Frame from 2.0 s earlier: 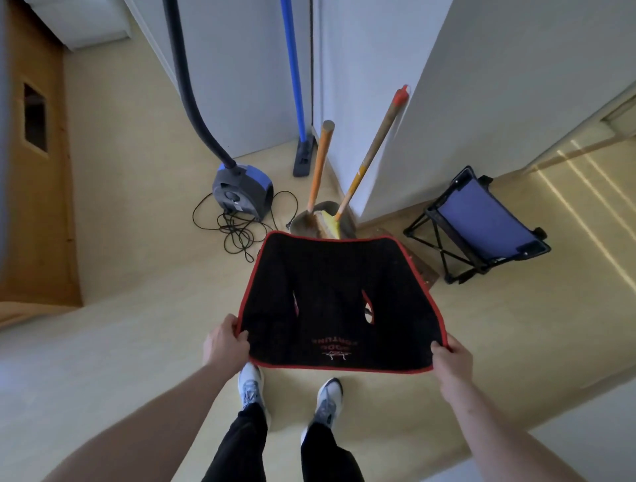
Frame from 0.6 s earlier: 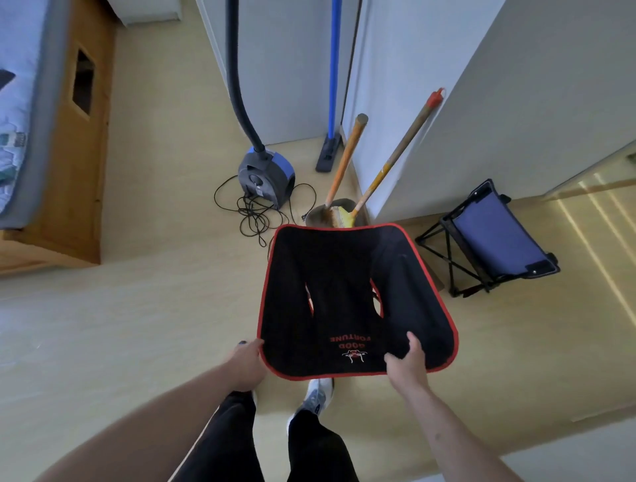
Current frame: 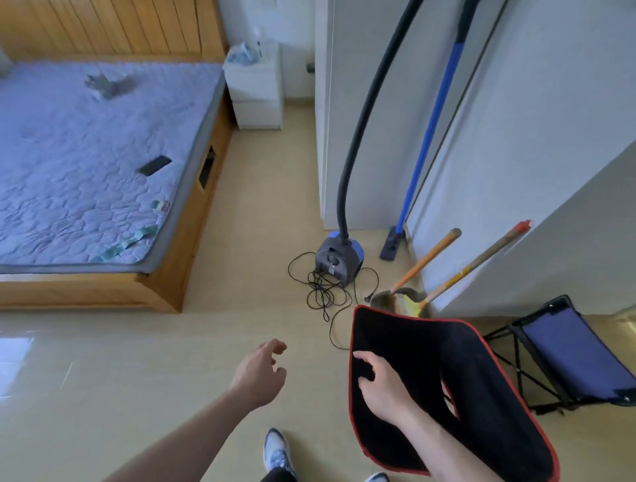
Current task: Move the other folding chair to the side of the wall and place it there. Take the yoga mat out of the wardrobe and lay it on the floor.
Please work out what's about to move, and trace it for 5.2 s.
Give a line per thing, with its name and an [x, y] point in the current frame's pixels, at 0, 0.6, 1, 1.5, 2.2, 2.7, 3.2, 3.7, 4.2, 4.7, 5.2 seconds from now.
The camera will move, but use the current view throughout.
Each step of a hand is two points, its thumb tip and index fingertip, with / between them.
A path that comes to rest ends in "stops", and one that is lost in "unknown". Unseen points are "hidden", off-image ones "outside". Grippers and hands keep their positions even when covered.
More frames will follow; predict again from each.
left hand: [278, 367]/[286, 347] [189, 256]/[196, 234] [191, 168]/[195, 149] [184, 92]/[186, 74] [165, 7]/outside outside outside outside outside outside outside
right hand: [363, 377]/[354, 351] [267, 252]/[262, 228] [249, 163]/[247, 143] [234, 80]/[233, 65] outside outside outside outside outside outside outside

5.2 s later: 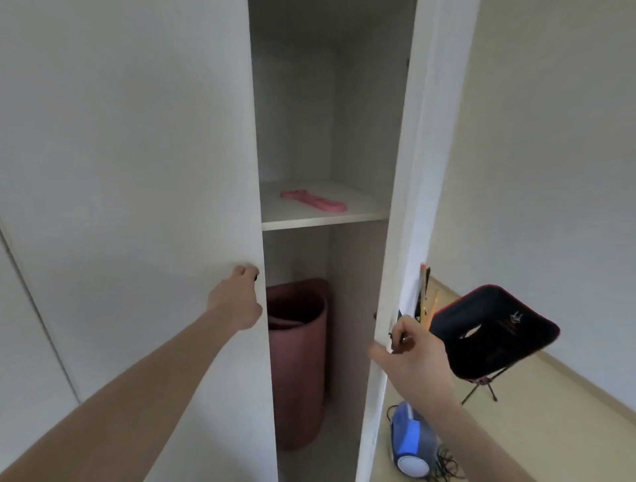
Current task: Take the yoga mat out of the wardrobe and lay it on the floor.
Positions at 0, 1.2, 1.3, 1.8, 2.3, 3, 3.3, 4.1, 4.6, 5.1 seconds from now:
white wardrobe door with black knob: [417, 229] [461, 328] stops
white wardrobe door with black knob: [139, 238] [160, 281] [158, 290] [122, 327] outside outside stops
left hand: [248, 304]/[255, 275] [236, 344]/[256, 313] [227, 362]/[249, 328] outside/[101, 464] outside outside/[127, 460] [191, 416]/[204, 384] [265, 338]/[263, 328] [275, 318]/[275, 312] [279, 315]/[267, 319]
right hand: [370, 344]/[401, 353] [354, 416]/[347, 375] [318, 421]/[308, 381] outside/[184, 479] outside [207, 475]/[197, 443] [280, 425]/[273, 393] [332, 349]/[328, 330] [320, 334]/[322, 319] [315, 331]/[321, 318]

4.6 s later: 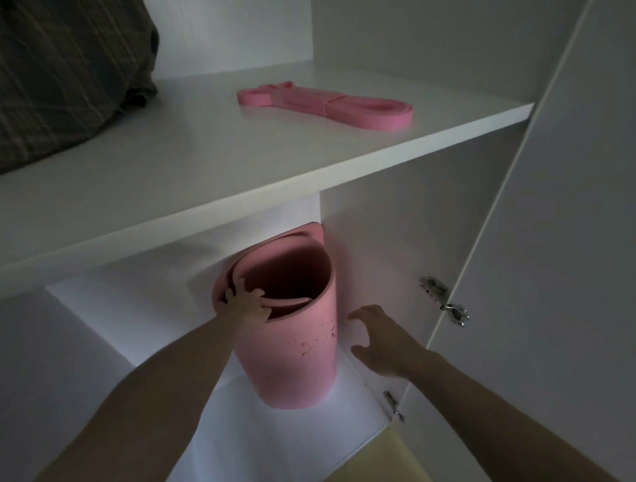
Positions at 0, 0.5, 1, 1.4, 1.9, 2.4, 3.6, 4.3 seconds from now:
pink yoga mat: [288, 328] [288, 328] [287, 318] [302, 330] [327, 361] outside outside outside
left hand: [267, 309]/[264, 296] [268, 291]/[252, 293] [249, 312]/[221, 292] [261, 332]/[248, 321] [265, 343]/[267, 333] [268, 432]/[274, 429] [381, 441]/[367, 418] outside
right hand: [352, 345]/[347, 314] [336, 329]/[339, 303] [342, 334]/[345, 310] [352, 354]/[359, 331] [395, 386]/[404, 346] [392, 418]/[404, 331] outside/[456, 480] outside

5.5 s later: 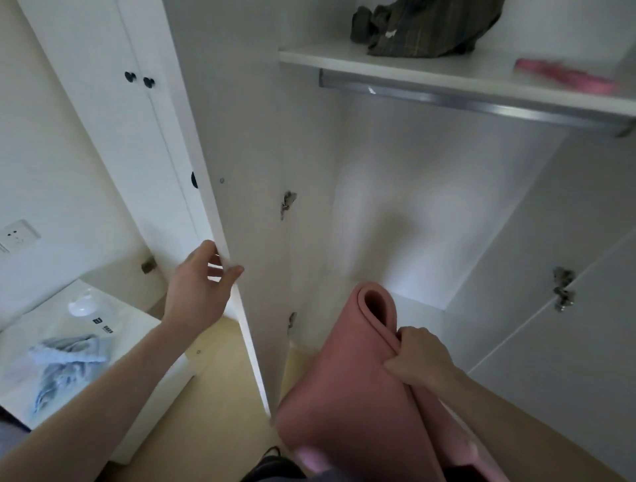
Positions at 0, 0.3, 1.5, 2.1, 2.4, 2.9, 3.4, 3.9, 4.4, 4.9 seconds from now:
pink yoga mat: [363, 398] [378, 410] [420, 473] outside outside outside [423, 435] [419, 406] [444, 419] [523, 472]
white wardrobe door with black knob: [581, 363] [581, 363] [581, 363] outside outside outside [526, 165] [515, 154] [519, 153] [536, 138]
white wardrobe door with black knob: [238, 179] [295, 180] [358, 118] stops
left hand: [239, 266]/[222, 269] [314, 268]/[291, 260] [473, 249]/[484, 242] outside outside [569, 299]/[614, 331] [435, 214]/[459, 214] [394, 200]/[439, 187] [398, 194]/[434, 176] [494, 303]/[558, 270]
right hand: [393, 363]/[397, 355] [406, 377]/[410, 367] [471, 481]/[486, 468] outside outside outside/[504, 476] [485, 432]/[451, 404] [481, 404]/[461, 391] [507, 418]/[497, 399] [606, 476]/[585, 438]

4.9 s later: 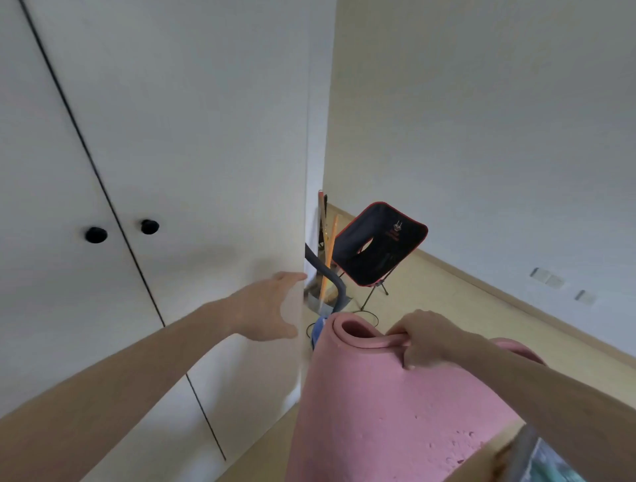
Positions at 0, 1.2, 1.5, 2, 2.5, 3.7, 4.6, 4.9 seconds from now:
pink yoga mat: [393, 407] [525, 294] [552, 276] [612, 258] outside outside outside outside
left hand: [294, 328]/[303, 270] [519, 250]/[533, 239] [559, 234]/[576, 227] [613, 223]/[629, 217] outside outside outside outside
right hand: [410, 360]/[388, 349] [559, 281]/[554, 269] [595, 269]/[595, 258] outside outside outside outside outside

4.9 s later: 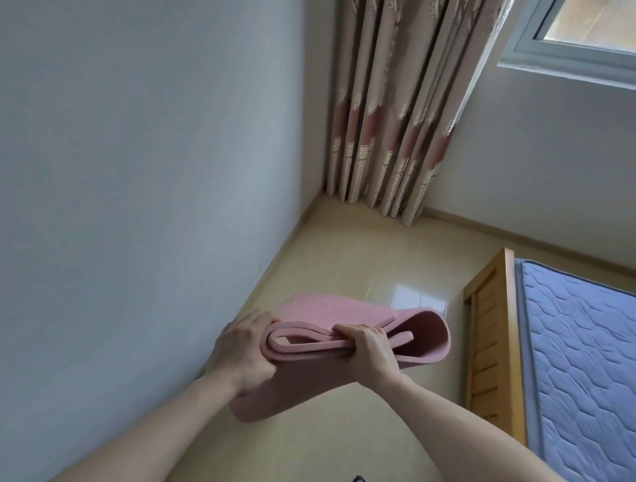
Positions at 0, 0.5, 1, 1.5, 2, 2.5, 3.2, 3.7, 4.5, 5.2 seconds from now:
pink yoga mat: [328, 353] [351, 360] [335, 371] [325, 361] [338, 355] [330, 366] [328, 383] [327, 377] [351, 405] [366, 439]
left hand: [265, 357]/[278, 328] [342, 402]/[335, 367] [352, 420]/[334, 369] [354, 391]/[331, 359] [377, 383]/[347, 351] [362, 411]/[344, 375] [351, 437]/[342, 407] [353, 432]/[343, 411] [347, 459]/[339, 444] outside
right hand: [353, 351]/[334, 335] [389, 390]/[371, 372] [408, 415]/[394, 398] [402, 392]/[385, 379] [415, 383]/[401, 368] [396, 406]/[384, 400] [395, 413]/[384, 404] [389, 373]/[403, 360] [398, 399]/[388, 388] [389, 480]/[376, 475]

